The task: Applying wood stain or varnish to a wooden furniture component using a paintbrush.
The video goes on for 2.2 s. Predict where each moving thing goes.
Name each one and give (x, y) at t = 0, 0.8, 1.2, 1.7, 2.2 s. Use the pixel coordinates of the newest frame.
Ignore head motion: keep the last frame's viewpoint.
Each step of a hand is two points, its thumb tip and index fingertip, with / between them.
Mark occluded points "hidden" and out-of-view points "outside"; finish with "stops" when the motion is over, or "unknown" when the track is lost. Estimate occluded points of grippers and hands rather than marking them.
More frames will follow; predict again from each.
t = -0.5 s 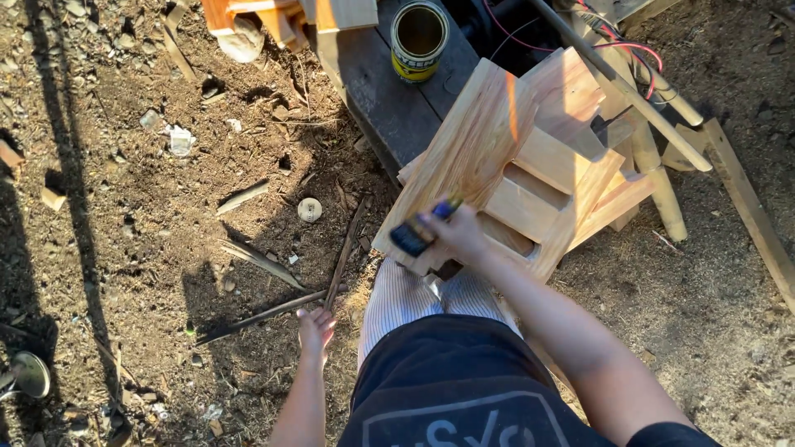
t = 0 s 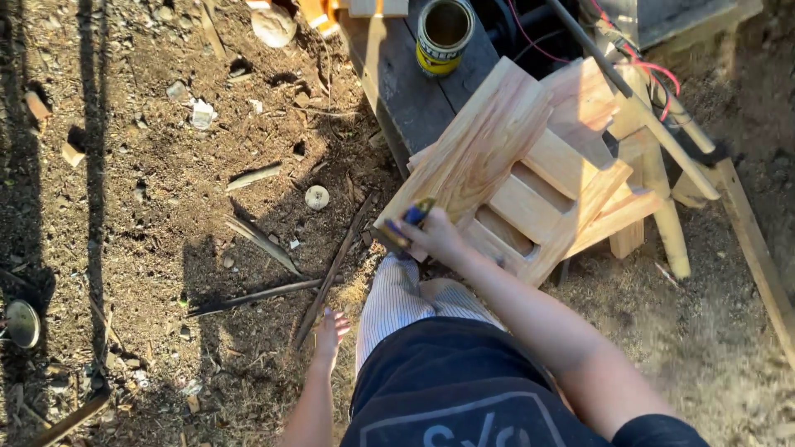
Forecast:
paintbrush with blue and yellow handle: (407, 222) (408, 245) (438, 247) (446, 244) (430, 246)
left hand: (326, 305)/(341, 309) (333, 325)/(344, 327) (334, 326)/(342, 328) (332, 324)/(340, 326) (330, 334)/(338, 338)
right hand: (398, 226)/(403, 223) (395, 252)/(401, 249) (423, 249)/(423, 244) (429, 253)/(429, 248) (423, 261)/(422, 259)

